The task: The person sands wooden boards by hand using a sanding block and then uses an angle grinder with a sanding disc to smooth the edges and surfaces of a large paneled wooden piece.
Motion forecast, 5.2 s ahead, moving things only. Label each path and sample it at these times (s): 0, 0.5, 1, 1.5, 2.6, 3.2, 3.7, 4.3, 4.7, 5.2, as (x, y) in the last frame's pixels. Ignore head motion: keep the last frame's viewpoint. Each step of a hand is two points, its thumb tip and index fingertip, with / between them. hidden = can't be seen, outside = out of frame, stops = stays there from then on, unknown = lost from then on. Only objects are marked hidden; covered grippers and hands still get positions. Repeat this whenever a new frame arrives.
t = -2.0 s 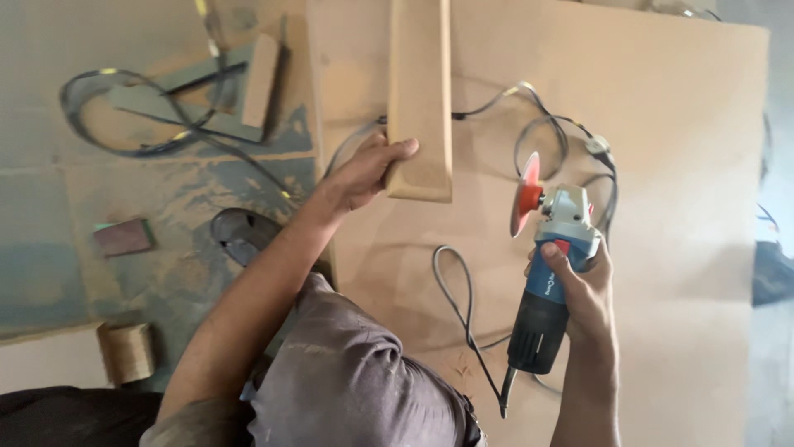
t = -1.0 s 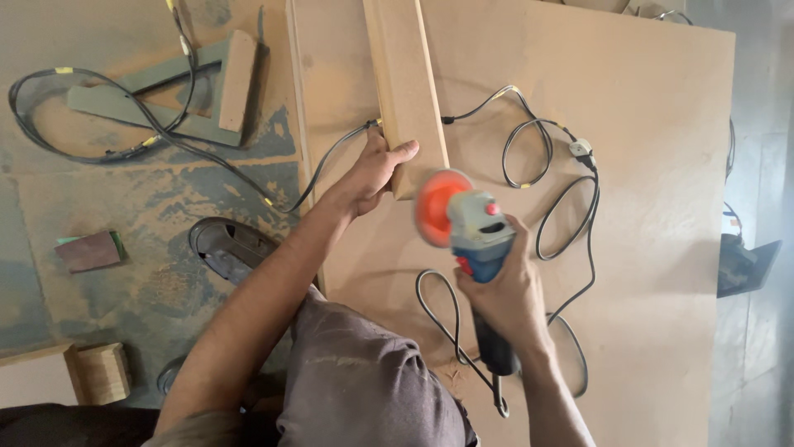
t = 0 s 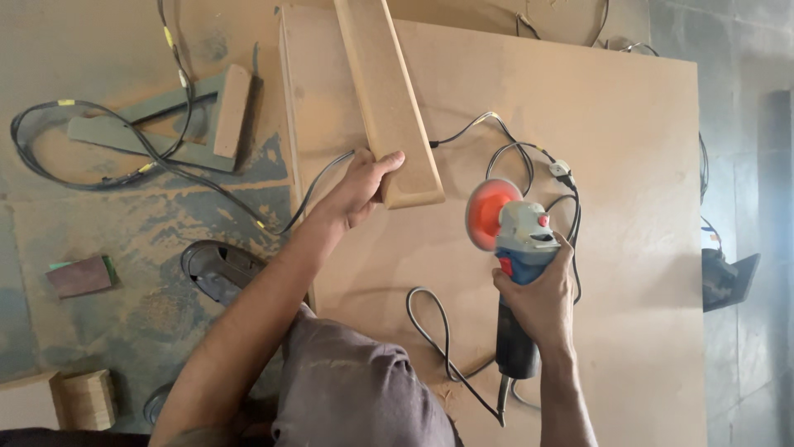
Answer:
beveled wooden board: (386, 97) (376, 95) (324, 145) (182, 102) hidden hidden hidden outside outside outside
blue angle grinder with sanding disc: (522, 267) (455, 266) (543, 337) (514, 335) hidden hidden hidden hidden hidden hidden
brown and green sanding block: (81, 276) (81, 276) (81, 276) (81, 276) (81, 276) (81, 276) (81, 276) (8, 370) outside outside
left hand: (399, 153)/(390, 153) (394, 151)/(387, 152) (338, 212)/(311, 178) (218, 269)/(157, 214) outside unknown
right hand: (494, 270)/(550, 230) (437, 281)/(480, 220) (561, 340)/(542, 300) (515, 358)/(484, 337) (446, 329)/(414, 296) (436, 324)/(403, 282) (418, 344)/(361, 284) outside outside outside

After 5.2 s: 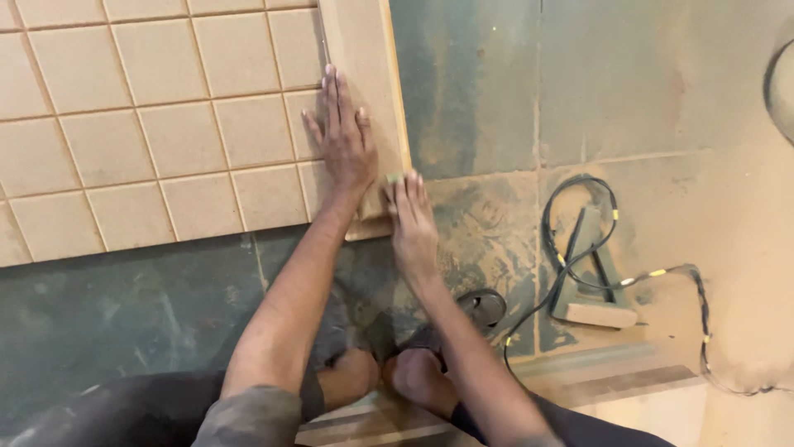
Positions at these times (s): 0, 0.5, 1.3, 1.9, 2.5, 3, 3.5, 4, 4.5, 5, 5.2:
beveled wooden board: (368, 89) (368, 81) (362, 64) (366, 74) (364, 79) (378, 89) (378, 107) (376, 101) (379, 80) (391, 77) (391, 75)
brown and green sanding block: (396, 187) (396, 166) (375, 62) (369, 26) outside (404, 132) (389, 68) (397, 95) outside outside (411, 72)
left hand: (361, 109)/(337, 72) (360, 106)/(338, 68) (359, 113)/(343, 78) (364, 116)/(346, 81) (365, 119)/(345, 85) (368, 88)/(354, 41) (374, 94)/(358, 52) (371, 88)/(355, 46) (375, 77)/(358, 29) (380, 72)/(362, 24) (378, 68)/(361, 22)
right hand: (399, 200)/(400, 171) (404, 183)/(401, 148) (392, 85)/(382, 49) (381, 42)/(374, 6) outside (406, 151)/(404, 117) (395, 81)/(393, 49) (397, 114)/(402, 81) outside outside (410, 102)/(407, 60)

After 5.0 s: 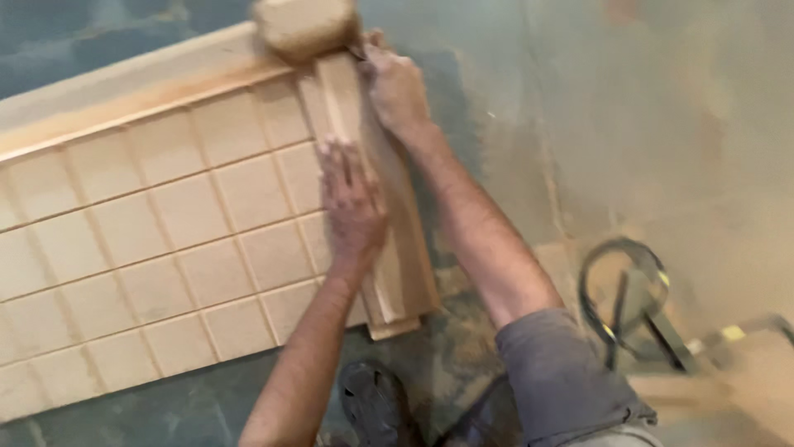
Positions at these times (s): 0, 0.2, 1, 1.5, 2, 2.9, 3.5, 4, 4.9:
beveled wooden board: (378, 184) (378, 182) (387, 212) (400, 211) (388, 221) (384, 215) (382, 208) (382, 199) (378, 187)
brown and green sanding block: (363, 50) (399, 173) (418, 296) (441, 299) (431, 270) (412, 239) (417, 308) (422, 304) (403, 207)
left hand: (367, 181)/(342, 142) (364, 178)/(342, 139) (363, 170)/(348, 142) (381, 177)/(364, 148) (370, 166)/(353, 142) (365, 169)/(352, 145) (362, 175)/(343, 145) (363, 176)/(345, 145) (372, 188)/(352, 152)
right hand: (373, 70)/(362, 39) (405, 196)/(395, 160) (426, 308)/(420, 277) (442, 314)/(446, 287) (436, 293)/(442, 261) (407, 272)/(421, 243) (421, 325)/(422, 291) (424, 321)/(425, 293) (416, 222)/(407, 186)

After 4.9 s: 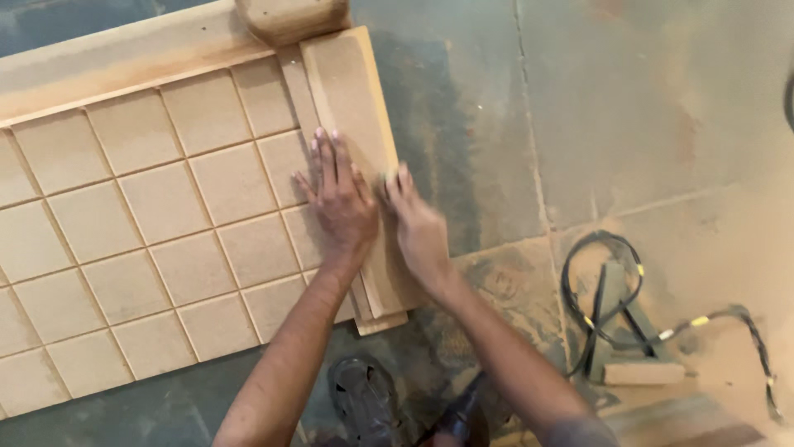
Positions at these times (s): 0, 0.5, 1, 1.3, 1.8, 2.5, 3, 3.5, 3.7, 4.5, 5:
beveled wooden board: (363, 168) (371, 172) (370, 173) (367, 171) (364, 171) (375, 171) (379, 161) (384, 171) (385, 173) (383, 196) (399, 216)
brown and green sanding block: (390, 187) (407, 235) (365, 83) (407, 240) (379, 153) (412, 214) (368, 57) (373, 60) (395, 143) (428, 297) (440, 291)
left hand: (357, 169)/(334, 132) (359, 170)/(338, 133) (362, 172)/(340, 137) (358, 167)/(337, 131) (355, 171)/(332, 132) (368, 174)/(347, 132) (372, 171)/(350, 131) (376, 173)/(354, 134) (373, 177)/(353, 138) (362, 176)/(347, 141) (370, 171)/(356, 144)
right hand: (404, 203)/(392, 167) (419, 238)/(403, 203) (382, 109)/(371, 88) (427, 250)/(403, 220) (391, 170)/(387, 134) (426, 229)/(412, 199) (388, 84)/(375, 62) (393, 88)/(383, 60) (411, 164)/(403, 129) (437, 313)/(427, 285) (444, 304)/(441, 281)

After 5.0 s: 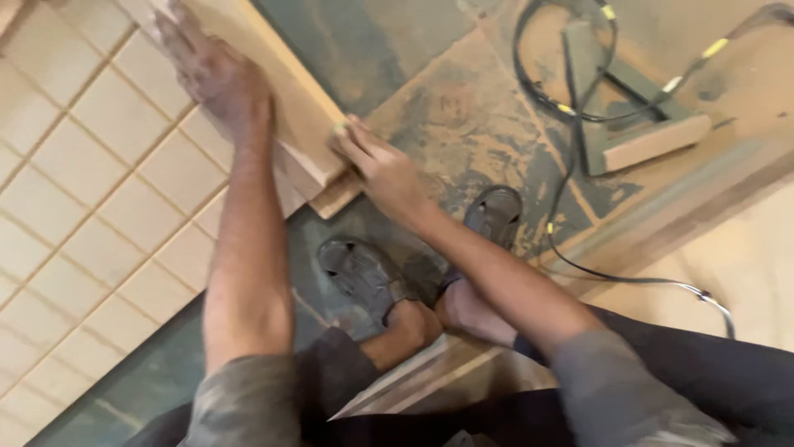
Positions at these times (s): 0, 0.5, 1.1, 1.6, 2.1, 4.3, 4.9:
beveled wooden board: (275, 77) (256, 61) (259, 61) (236, 45) (216, 42) outside outside
brown and green sanding block: (344, 140) (334, 136) (308, 103) (266, 56) (237, 28) outside (270, 35)
left hand: (203, 30)/outside (267, 81)/(246, 47) (263, 91)/(234, 56) (250, 83)/(225, 52) (243, 84)/(215, 53) (231, 37)/outside (230, 42)/(188, 1)
right hand: (357, 154)/(336, 127) (351, 154)/(329, 123) (325, 125)/(309, 95) (294, 89)/(277, 51) (261, 59)/(240, 16) outside (298, 59)/(268, 18)

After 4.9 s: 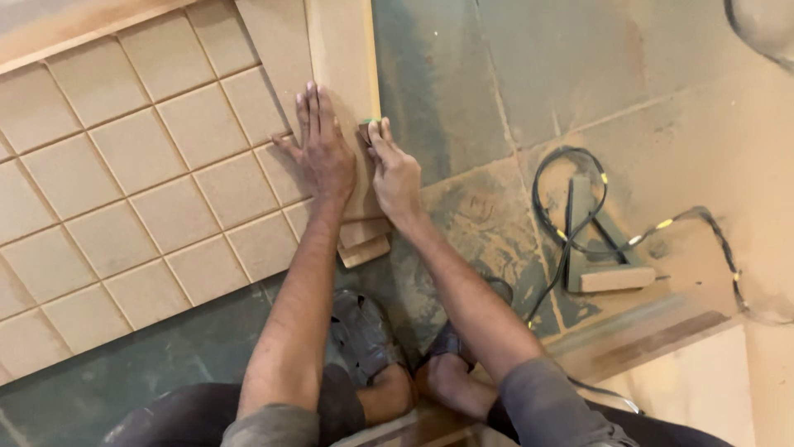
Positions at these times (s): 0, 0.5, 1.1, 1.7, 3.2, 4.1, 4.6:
beveled wooden board: (346, 87) (333, 117) (335, 100) (332, 104) (346, 106) (334, 81) (338, 89)
brown and green sanding block: (368, 132) (402, 205) (396, 202) (373, 138) hidden (362, 95) (329, 20)
left hand: (334, 125)/(317, 91) (337, 162)/(324, 127) (330, 140)/(309, 106) (329, 141)/(307, 107) (338, 139)/(323, 99) (341, 135)/(324, 94) (343, 141)/(328, 103)
right hand: (381, 154)/(373, 121) (404, 219)/(407, 195) (403, 221)/(397, 192) (383, 155)/(373, 125) unknown

